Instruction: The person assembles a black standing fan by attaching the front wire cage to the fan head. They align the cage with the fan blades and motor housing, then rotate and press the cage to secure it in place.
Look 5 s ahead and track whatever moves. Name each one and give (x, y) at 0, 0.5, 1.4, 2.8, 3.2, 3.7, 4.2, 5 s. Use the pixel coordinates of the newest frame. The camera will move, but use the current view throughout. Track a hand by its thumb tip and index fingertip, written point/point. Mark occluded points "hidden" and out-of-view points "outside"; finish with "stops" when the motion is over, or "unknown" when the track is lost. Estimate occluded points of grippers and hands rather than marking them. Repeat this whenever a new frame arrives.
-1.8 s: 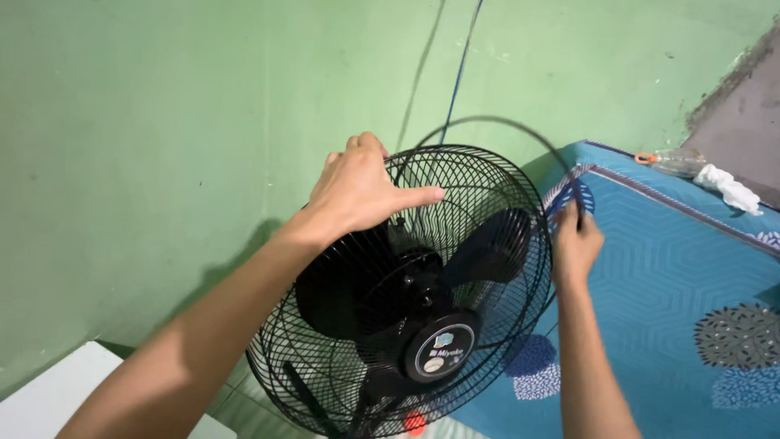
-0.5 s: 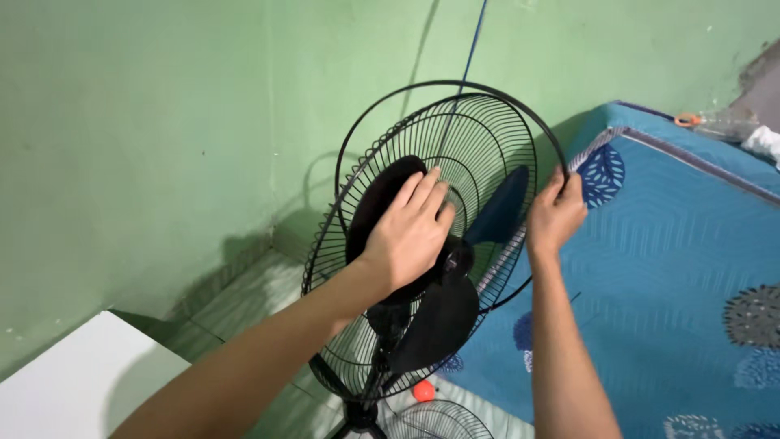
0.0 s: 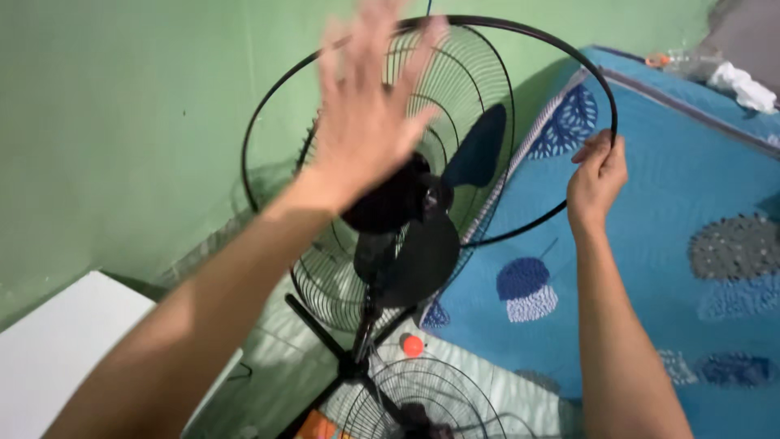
black wire front fan cage: (420, 409) (420, 409) (420, 409) (441, 420) (444, 426) (453, 415) stops
black plastic fan rim ring: (429, 137) (471, 272) (491, 352) outside outside outside stops
left hand: (432, 112)/(430, 40) (475, 200)/(465, 179) (452, 302)/(447, 293) (370, 379)/(366, 376) (369, 382)/(367, 380) (391, 365)/(388, 363) stops
right hand: (607, 135)/(591, 142) (594, 217)/(612, 215) outside outside outside outside stops

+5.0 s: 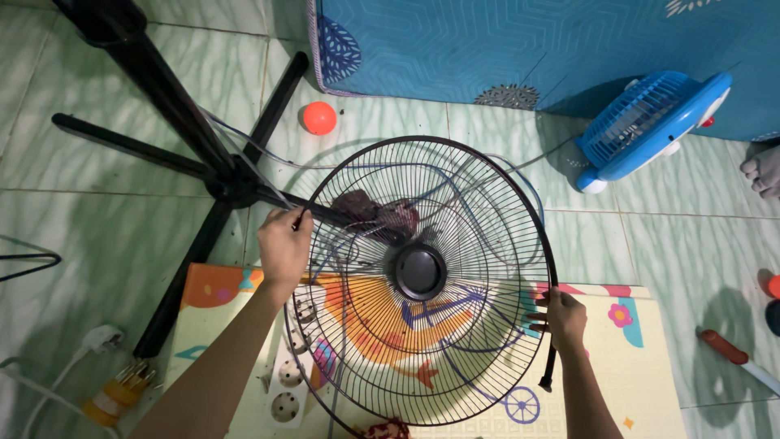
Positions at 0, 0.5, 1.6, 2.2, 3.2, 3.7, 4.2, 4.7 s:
black wire front fan cage: (419, 276) (418, 271) (428, 278) (456, 263) (461, 270) (476, 278) (483, 282) (476, 277)
black plastic fan rim ring: (420, 287) (420, 283) (423, 284) (448, 265) (443, 260) (445, 261) (446, 263) (441, 259)
left hand: (308, 214)/(303, 206) (306, 214)/(301, 208) (299, 264)/(294, 259) (330, 241)/(324, 226) (374, 355)/(381, 364) (377, 361)/(381, 372) (421, 406)/(421, 380) (427, 406)/(444, 391)
right hand: (555, 288)/(542, 294) (555, 287)/(542, 292) (561, 292)/(549, 289) (571, 309)/(565, 308) (562, 319)/(555, 316) (563, 325)/(554, 321) (559, 329)/(551, 326) (554, 330)/(545, 328)

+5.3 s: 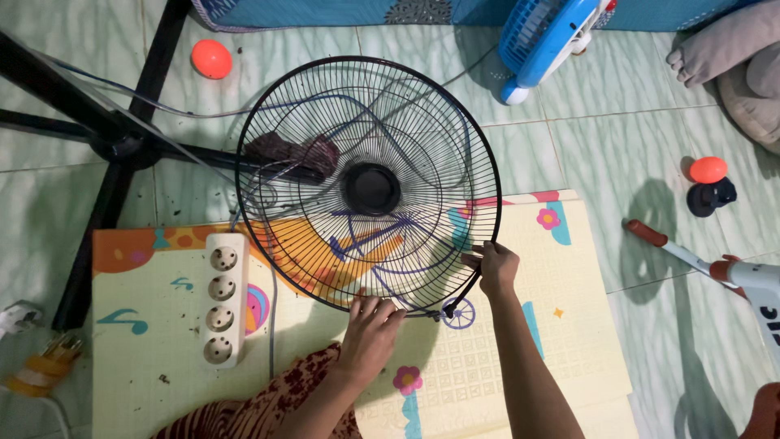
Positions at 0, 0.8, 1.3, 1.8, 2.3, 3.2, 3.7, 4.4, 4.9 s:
left hand: (394, 326)/(402, 314) (409, 322)/(409, 312) (412, 323)/(414, 311) (427, 322)/(412, 306) (429, 318)/(410, 307) (429, 323)/(425, 309) (416, 322)/(426, 310) (418, 321)/(419, 311) (429, 317)/(431, 311)
right hand: (488, 243)/(481, 243) (487, 251)/(478, 248) (487, 253)/(477, 250) (487, 256)/(474, 252) (489, 255)/(476, 252) (489, 256)/(479, 253) (489, 256)/(477, 253) (458, 291)/(446, 291) (447, 296)/(441, 295)

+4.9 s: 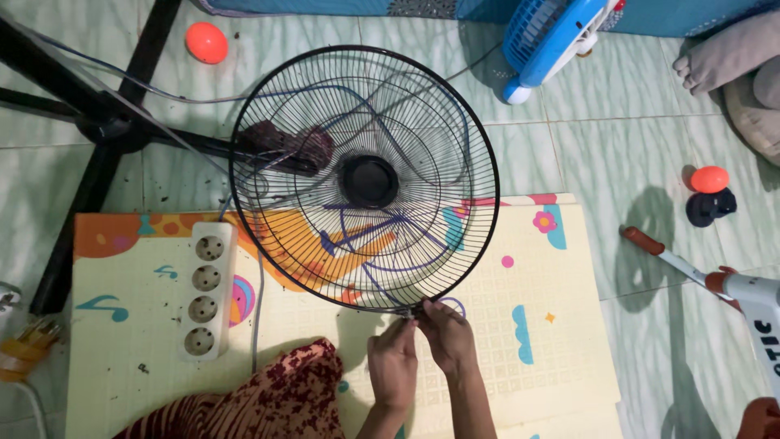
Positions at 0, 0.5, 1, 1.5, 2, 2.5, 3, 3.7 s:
black plastic fan rim ring: (364, 179) (362, 185) (362, 185) (366, 183) (365, 184) (360, 203) (354, 193) (338, 174)
left hand: (413, 327)/(416, 321) (404, 324)/(404, 319) (403, 322)/(407, 321) (407, 322)/(411, 325) (406, 317)/(402, 318) (395, 314)/(398, 324) (395, 309)/(399, 318) (374, 312)/(351, 313)
right hand: (432, 306)/(426, 305) (431, 305)/(428, 308) (430, 305)/(425, 306) (430, 305)/(424, 309) (429, 308)/(422, 309) (461, 266)/(455, 266) (476, 259)/(470, 255) (467, 251)/(464, 239)

